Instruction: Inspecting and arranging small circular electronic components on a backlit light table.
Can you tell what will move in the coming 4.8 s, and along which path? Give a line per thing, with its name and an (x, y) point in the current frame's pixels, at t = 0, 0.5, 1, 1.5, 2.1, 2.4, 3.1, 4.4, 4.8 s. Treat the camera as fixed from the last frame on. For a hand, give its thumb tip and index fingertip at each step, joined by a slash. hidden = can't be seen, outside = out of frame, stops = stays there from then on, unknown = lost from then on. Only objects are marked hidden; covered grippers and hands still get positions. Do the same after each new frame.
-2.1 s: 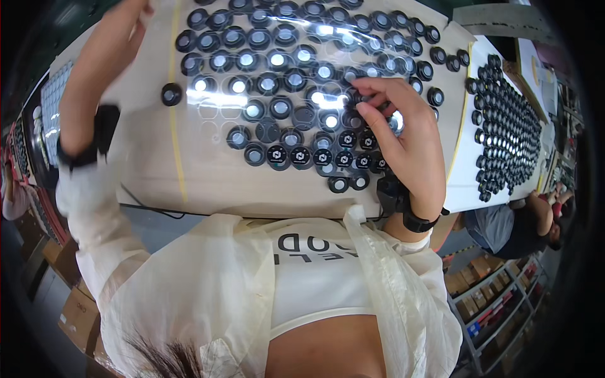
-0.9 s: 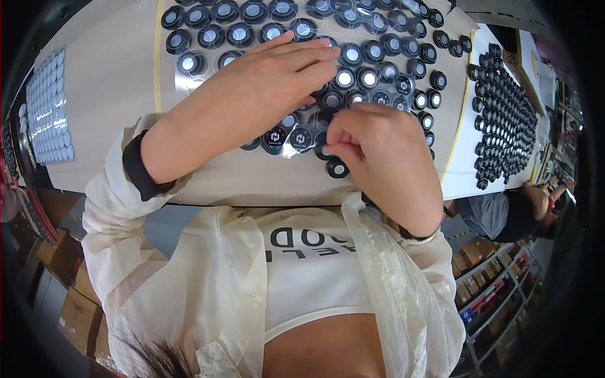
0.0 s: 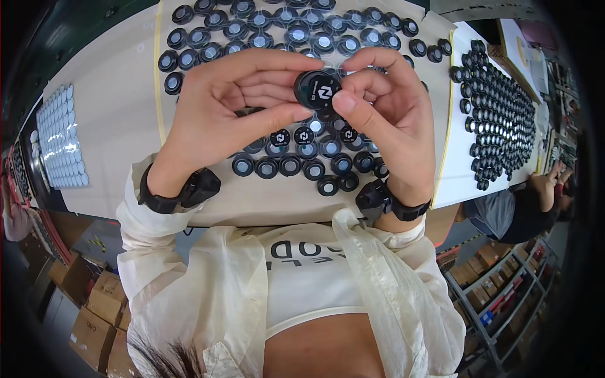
black round cap: (168, 60) (168, 60) (168, 60) (168, 60) (168, 60) (168, 60) (146, 76) (282, 94) (297, 95)
clear plastic sticker sheet: (288, 45) (288, 45) (288, 45) (288, 45) (288, 45) (288, 45) (280, 87) (294, 62) (294, 62)
round black logo sticker: (303, 136) (303, 136) (303, 136) (303, 136) (303, 136) (303, 136) (298, 139) (312, 109) (302, 98)
left hand: (296, 115)/(305, 61) (294, 112)/(312, 64) (296, 109)/(314, 66) (299, 109)/(315, 65) outside outside (141, 84)/(153, 52) (270, 121)/(277, 67) (283, 119)/(291, 69)
right hand: (340, 96)/(342, 78) (336, 96)/(333, 75) (331, 94)/(329, 77) (323, 94)/(326, 84) (335, 103)/(331, 54) (348, 118)/(344, 82) (311, 138)/(311, 123) (326, 113)/(330, 99) (318, 99)/(320, 89)

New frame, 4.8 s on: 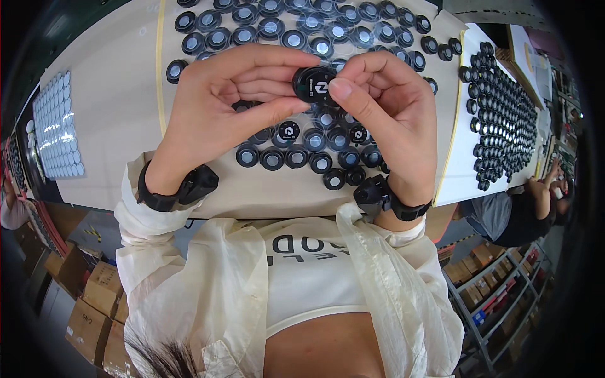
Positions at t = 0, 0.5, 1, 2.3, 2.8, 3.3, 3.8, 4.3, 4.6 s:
black round cap: (177, 71) (177, 71) (177, 71) (177, 71) (177, 71) (177, 67) (285, 83) (285, 72) (300, 70)
clear plastic sticker sheet: (307, 49) (307, 49) (307, 49) (307, 49) (307, 49) (294, 77) (299, 77) (293, 81) (293, 81)
round black logo sticker: (320, 87) (316, 85) (311, 74) hidden hidden hidden hidden hidden hidden
round black logo sticker: (288, 130) (288, 130) (288, 130) (288, 130) (288, 130) (290, 130) (288, 134) (312, 162) (331, 96)
left hand: (293, 109)/(304, 57) (293, 108)/(306, 61) (293, 92)/(307, 53) (240, 6)/outside (159, 15)/outside (179, 77)/(176, 53) (275, 95)/(295, 65) (271, 88)/(294, 50) (280, 89)/(300, 39)
right hand: (333, 89)/(335, 79) (328, 86)/(330, 79) (323, 75)/(339, 75) (349, 62)/(345, 29) (361, 112)/(365, 77) (299, 134)/(301, 122) (299, 127)/(303, 122) (334, 155)/(338, 145) (347, 102)/(353, 82)

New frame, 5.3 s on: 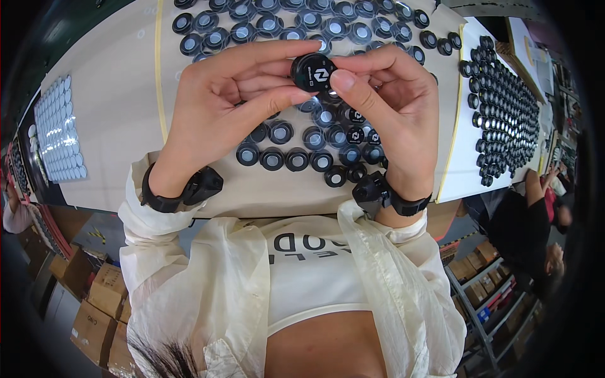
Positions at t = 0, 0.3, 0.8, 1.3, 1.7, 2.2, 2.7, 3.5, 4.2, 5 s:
black round cap: (187, 92) (187, 92) (187, 92) (187, 92) (187, 92) (187, 92) (164, 74) (252, 57) (347, 58) (353, 71)
round black logo sticker: (318, 74) (317, 72) (310, 63) hidden hidden hidden hidden hidden hidden hidden
round black logo sticker: hidden hidden hidden hidden hidden hidden hidden (368, 111) (395, 105) (353, 74)
left hand: (296, 93)/(309, 46) (297, 93)/(311, 45) (291, 82)/(299, 43) outside (136, 3)/outside (174, 108)/(174, 67) (179, 92)/(176, 60) (315, 91)/(340, 71) (324, 91)/(353, 42) (323, 84)/(344, 43)
right hand: (338, 84)/(335, 64) (336, 76)/(335, 63) (324, 70)/(326, 54) (416, 60)/(403, 47) (421, 66)/(411, 62) (399, 61)/(374, 58) (352, 105)/(353, 85) (374, 109)/(376, 98) (402, 114)/(411, 98) (369, 81)/(364, 58)

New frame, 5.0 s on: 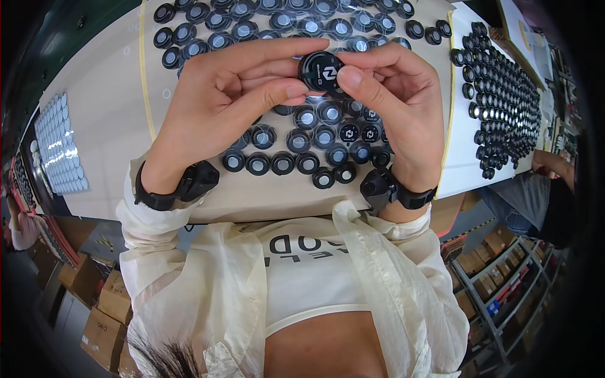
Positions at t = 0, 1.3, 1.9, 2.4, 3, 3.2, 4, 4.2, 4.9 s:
black round cap: (164, 13) (164, 13) (163, 12) (213, 11) (310, 30) (355, 48) (324, 60) (327, 62) (313, 47)
clear plastic sticker sheet: (298, 109) (298, 109) (285, 80) (299, 95) (295, 100) (273, 79) stops
round black logo sticker: hidden hidden (373, 110) (360, 88) (361, 104) (399, 97) (331, 61) (331, 62) (313, 47)
left hand: (294, 87)/(314, 42) outside (169, 14)/(154, 6) (323, 65)/(350, 32) (329, 67)/(363, 37) (344, 65)/(366, 37) (315, 85)/(321, 30) (319, 85)/(321, 33) (299, 62)/(306, 23)
right hand: (342, 79)/(336, 55) (346, 86)/(346, 42) (380, 115)/(382, 95) (368, 94)/(371, 76) (370, 99)/(372, 92) (397, 105)/(403, 91) (349, 75)/(350, 56) (349, 73)/(350, 55) (327, 66)/(328, 43)

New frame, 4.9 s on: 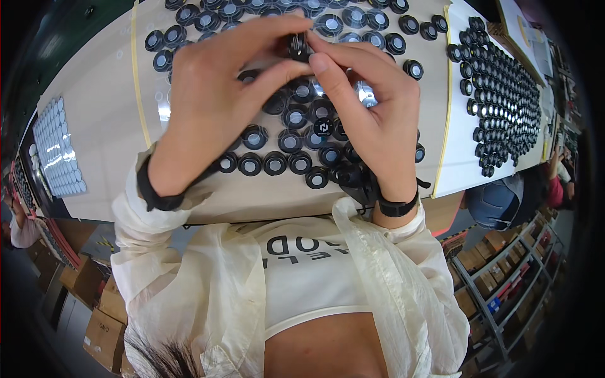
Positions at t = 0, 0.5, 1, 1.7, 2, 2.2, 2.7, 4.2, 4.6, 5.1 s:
black round cap: (154, 41) (154, 41) (147, 40) (329, 80) (321, 78) (335, 52) (277, 75) (299, 69) hidden hidden
clear plastic sticker sheet: (284, 99) (284, 99) (284, 99) (294, 109) (284, 109) stops
round black logo sticker: (348, 107) (348, 107) (348, 107) (350, 113) (346, 143) (385, 114) (324, 78) (303, 69) hidden hidden
left hand: (288, 62)/(294, 21) outside (145, 50)/(147, 22) (320, 89)/(361, 51) (319, 83)/(353, 53) (310, 79)/(337, 38) (280, 97)/(283, 30) (297, 91)/(305, 42) outside (175, 11)/outside
right hand: (316, 65)/(318, 41) (371, 85)/(368, 49) (375, 102)/(372, 80) (358, 108)/(361, 98) (364, 138)/(369, 129) (386, 125)/(402, 110) (340, 88)/(345, 67) (316, 74)/(318, 57) (326, 83)/(327, 38) (390, 112)/(384, 78)

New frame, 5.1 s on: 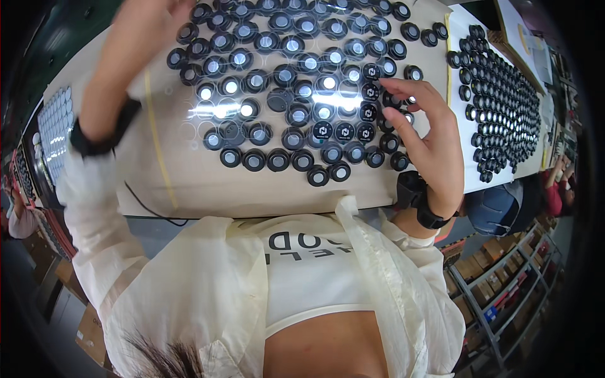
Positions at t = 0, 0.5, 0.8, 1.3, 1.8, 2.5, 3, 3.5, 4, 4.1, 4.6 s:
black round cap: (302, 161) (298, 132) (296, 112) hidden hidden (314, 54) (323, 60) (319, 58) hidden hidden hidden
clear plastic sticker sheet: (279, 80) (265, 82) (312, 76) (298, 91) (287, 97) (284, 100) (284, 100) (284, 100) (284, 100) (284, 100) (283, 79)
round black logo sticker: (372, 72) (372, 72) (372, 72) (365, 66) (362, 78) (346, 48) (330, 56) (322, 54) hidden hidden hidden
left hand: (186, 10)/outside (296, 177)/(306, 154) (301, 134)/(307, 97) (340, 71)/(364, 32) (335, 71)/(361, 35) (296, 69)/(313, 23) (299, 73)/(318, 32) (298, 72)/(314, 35) outside outside (331, 90)/(360, 62)
right hand: (389, 113)/(384, 80) (358, 121)/(348, 79) (385, 88)/(384, 66) (373, 63)/(372, 49) (379, 74)/(376, 63) (358, 67)/(356, 35) (346, 68)/(340, 45) (333, 69)/(333, 46) (366, 68)/(367, 26) (378, 81)/(376, 54) (367, 91)/(369, 82)

